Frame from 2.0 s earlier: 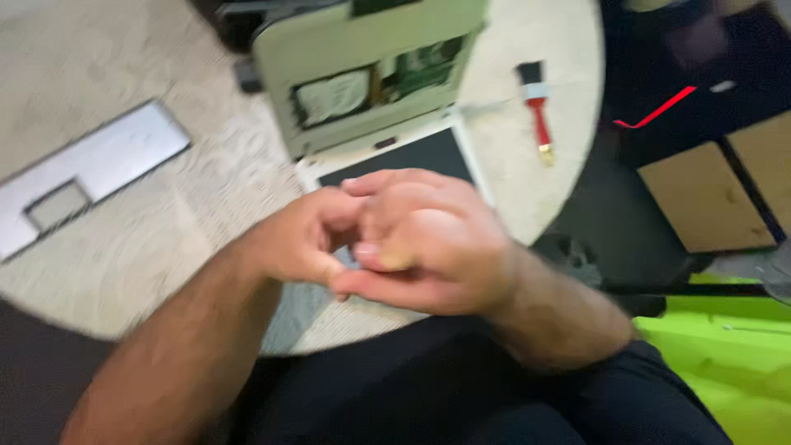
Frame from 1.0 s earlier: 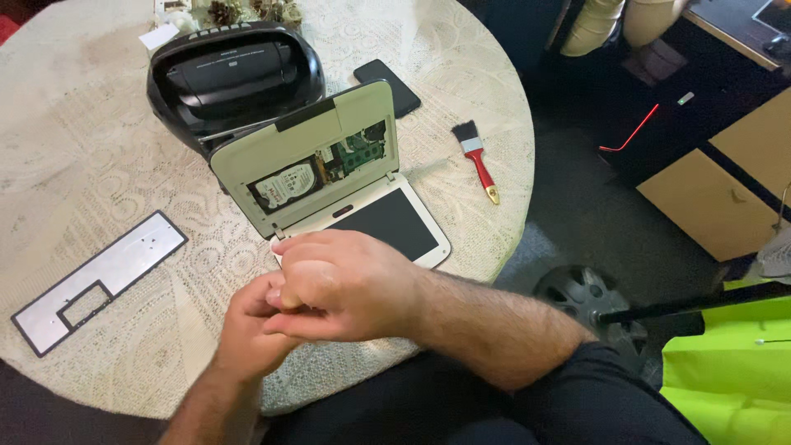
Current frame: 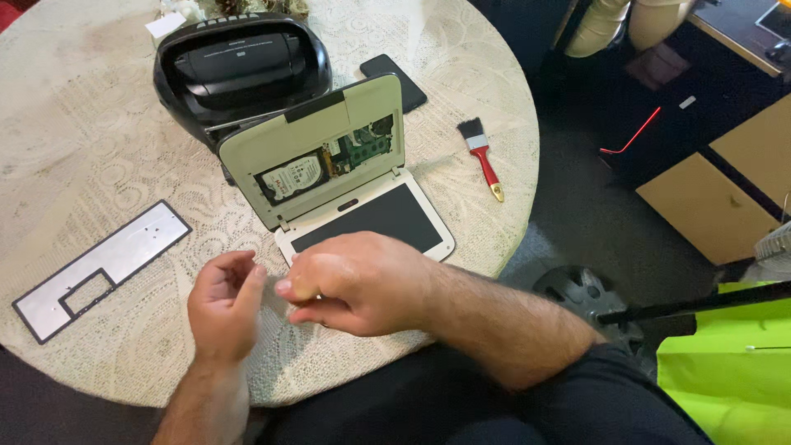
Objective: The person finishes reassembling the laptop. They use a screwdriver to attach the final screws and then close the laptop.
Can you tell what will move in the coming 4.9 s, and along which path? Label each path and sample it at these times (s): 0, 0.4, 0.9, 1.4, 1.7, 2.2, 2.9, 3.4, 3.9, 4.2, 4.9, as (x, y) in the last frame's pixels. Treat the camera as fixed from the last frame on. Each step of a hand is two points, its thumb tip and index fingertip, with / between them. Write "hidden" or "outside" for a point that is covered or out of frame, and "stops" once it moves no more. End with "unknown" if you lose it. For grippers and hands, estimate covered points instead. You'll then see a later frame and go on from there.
small black and white laptop: (344, 195) (344, 195) (344, 195) (344, 195) (344, 194) (332, 204) (295, 222) (312, 244) (330, 277) (332, 282) (338, 291)
orange-handled screwdriver: hidden hidden (458, 248) (483, 189) (463, 194) (456, 195) stops
left hand: (262, 270)/(253, 256) (295, 280)/(274, 256) (291, 279)/(271, 247) (262, 234)/(218, 197) (241, 154)/(230, 127) (231, 156)/(234, 163) (134, 195)/(151, 192) (207, 243)/(225, 240) (269, 354)/(281, 336) (286, 372)/(295, 348) (306, 393)/(264, 316)
right hand: (286, 322)/(293, 301) (299, 333)/(307, 324) (481, 258)/(537, 232) (494, 211)/(492, 223) (470, 214)/(459, 213) (464, 216)/(455, 206) (417, 290)/(413, 278) (404, 315)/(402, 307) (440, 308)/(446, 310) (411, 310)/(415, 263) (430, 332)/(423, 279)

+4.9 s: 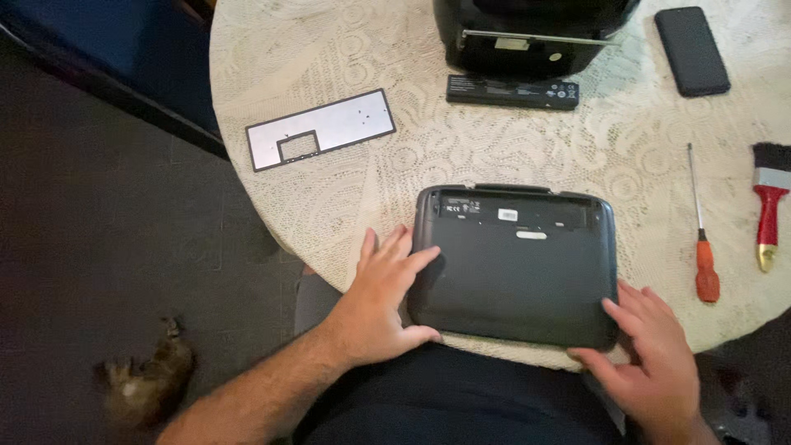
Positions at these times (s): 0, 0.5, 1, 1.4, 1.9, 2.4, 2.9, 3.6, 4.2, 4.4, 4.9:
orange-handled screwdriver: (702, 236) (702, 236) (702, 236) (702, 236) (702, 236) (702, 236) (702, 236) outside (778, 335) (778, 332) (786, 330)
left hand: (439, 342)/(437, 252) (444, 335)/(442, 243) (423, 245)/(422, 219) (261, 139)/(268, 126) (286, 137)/(284, 139) (394, 152)/(401, 154) (566, 204)/(565, 198) (549, 200)/(559, 191) (567, 250)/(578, 237) stops
right hand: (574, 357)/(605, 304) (586, 361)/(617, 311) (594, 360)/(619, 307) (596, 355)/(620, 306) (592, 352)/(618, 309) (596, 342)/(621, 302) (662, 296)/(693, 277) outside outside outside outside

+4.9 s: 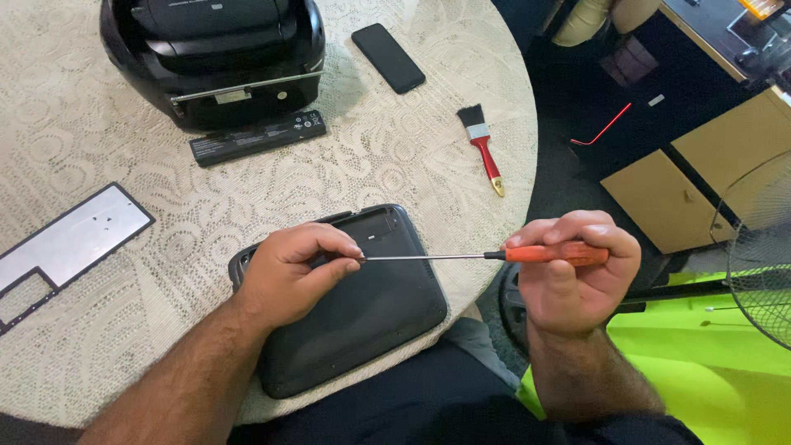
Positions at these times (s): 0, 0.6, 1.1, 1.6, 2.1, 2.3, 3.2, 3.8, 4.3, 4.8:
orange-handled screwdriver: (496, 255) (493, 257) (493, 261) (488, 265) (478, 268) (483, 273) (495, 315) (539, 304) (531, 304) (477, 326)
tiny screw: (363, 258) (365, 261) (375, 270) hidden hidden hidden (397, 330) (440, 309) (431, 307) (395, 322)
left hand: (355, 261)/(357, 249) (357, 261)/(357, 250) (365, 271)/(377, 271) (370, 274)/(374, 279) (373, 282)/(378, 292) (378, 287)/(378, 291) (351, 259)/(345, 250) stops
right hand: (560, 266)/(594, 236) (556, 267)/(591, 239) (544, 273)/(597, 241) (537, 275)/(584, 249) (530, 277)/(568, 247) (540, 283)/(574, 252) (541, 322)/(533, 296) (587, 314)/(578, 285) (590, 322)/(581, 293) (522, 360)/(504, 318)

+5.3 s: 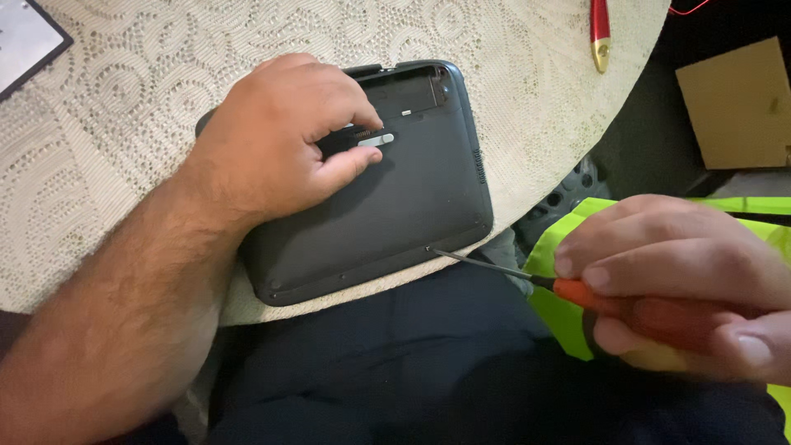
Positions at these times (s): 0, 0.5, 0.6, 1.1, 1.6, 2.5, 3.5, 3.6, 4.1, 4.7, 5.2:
orange-handled screwdriver: (548, 284) (518, 307) (502, 310) (484, 316) (512, 294) (508, 279) (552, 321) (566, 324) (555, 322) (581, 329) (553, 331)
tiny screw: (430, 250) (431, 262) (427, 269) (414, 280) (423, 272) (424, 270) hidden hidden hidden hidden hidden
left hand: (377, 155)/(372, 135) (379, 156)/(374, 135) (379, 158)/(371, 133) (382, 157)/(374, 133) (380, 155)/(372, 133) (381, 155)/(373, 133) (573, 382)/(544, 296) (578, 364)/(575, 330) (567, 348)/(539, 297) (554, 327)/(553, 311) (536, 325)/(535, 303)
right hand: (597, 334)/(599, 278) (604, 352)/(496, 285) (601, 395)/(554, 386) (485, 344)/(589, 378) (544, 401)/(550, 313) (567, 391)/(580, 290) (560, 398)/(630, 361) (631, 421)/(630, 363) (561, 429)/(634, 367) (620, 439)/(666, 404) (588, 418)/(643, 403)

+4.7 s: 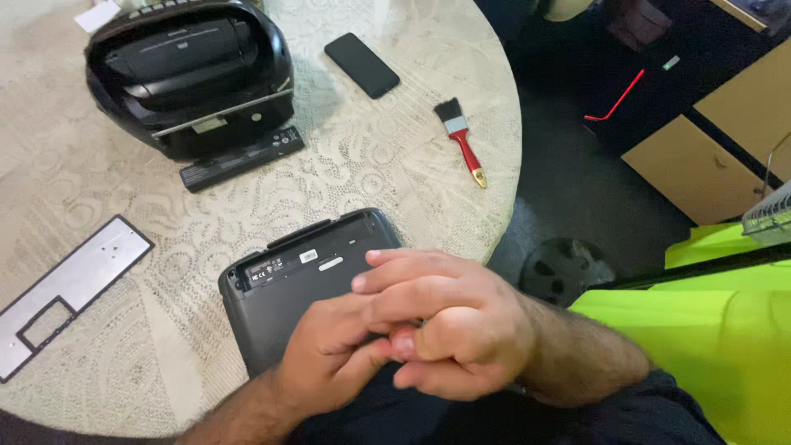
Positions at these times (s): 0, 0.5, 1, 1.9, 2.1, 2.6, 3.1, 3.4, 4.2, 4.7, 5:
orange-handled screwdriver: (398, 333) (389, 339) (457, 293) (507, 260) (427, 221) (374, 241) (372, 238) (375, 232) (394, 208) stops
left hand: (403, 342)/(413, 337) (395, 345)/(407, 337) (366, 362)/(367, 320) (141, 303)/(147, 292) (84, 285)/(91, 267) (107, 246)/(111, 251) (110, 234)/(105, 244) (217, 208)/(206, 214) (267, 242)/(247, 236) stops
right hand: (400, 378)/(410, 349) (392, 375)/(406, 354) (387, 364)/(399, 348) (522, 229)/(517, 221) (474, 203)/(459, 188) (412, 222)/(424, 195) (408, 216)/(423, 192) (413, 212)/(429, 190) (436, 195)/(448, 178) stops

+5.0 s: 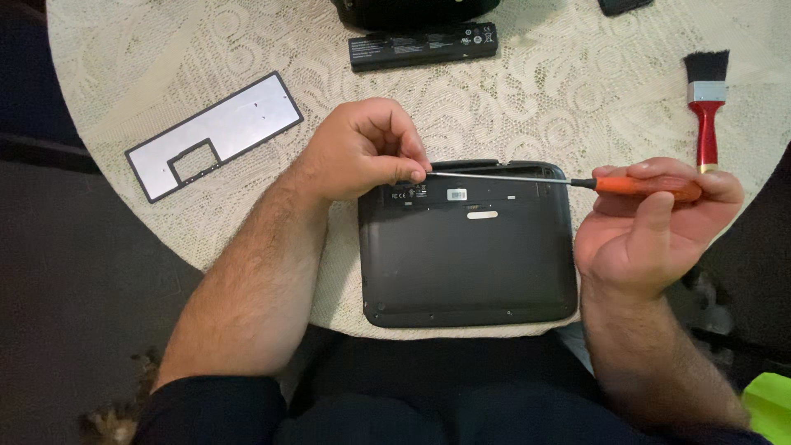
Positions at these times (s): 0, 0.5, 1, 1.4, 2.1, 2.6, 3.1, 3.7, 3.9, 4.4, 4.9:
orange-handled screwdriver: (583, 183) (580, 184) (583, 191) (625, 193) (616, 190) (620, 190) (637, 200) (646, 214) (642, 214) (630, 223) (641, 228)
tiny screw: (429, 173) (429, 168) (445, 175) (491, 182) (483, 190) (483, 190) (489, 195) (479, 198) (478, 197) hidden hidden
left hand: (427, 176)/(412, 156) (428, 174)/(413, 156) (435, 178)/(440, 175) (446, 176)/(444, 162) (451, 194)/(459, 181) (465, 235)/(479, 189) (458, 202)/(460, 190) (473, 207)/(470, 202) (471, 203)/(469, 204) (470, 210)/(467, 206) (469, 209)/(458, 208)
right hand: (660, 187)/(702, 180) (654, 190)/(697, 187) (644, 198)/(712, 195) (697, 193)/(723, 186) (681, 182)/(695, 178) (687, 192)/(699, 183) (715, 199)/(711, 192) (743, 238)/(740, 209) (735, 244)/(733, 205) (721, 244)/(729, 217) (731, 259)/(697, 241)

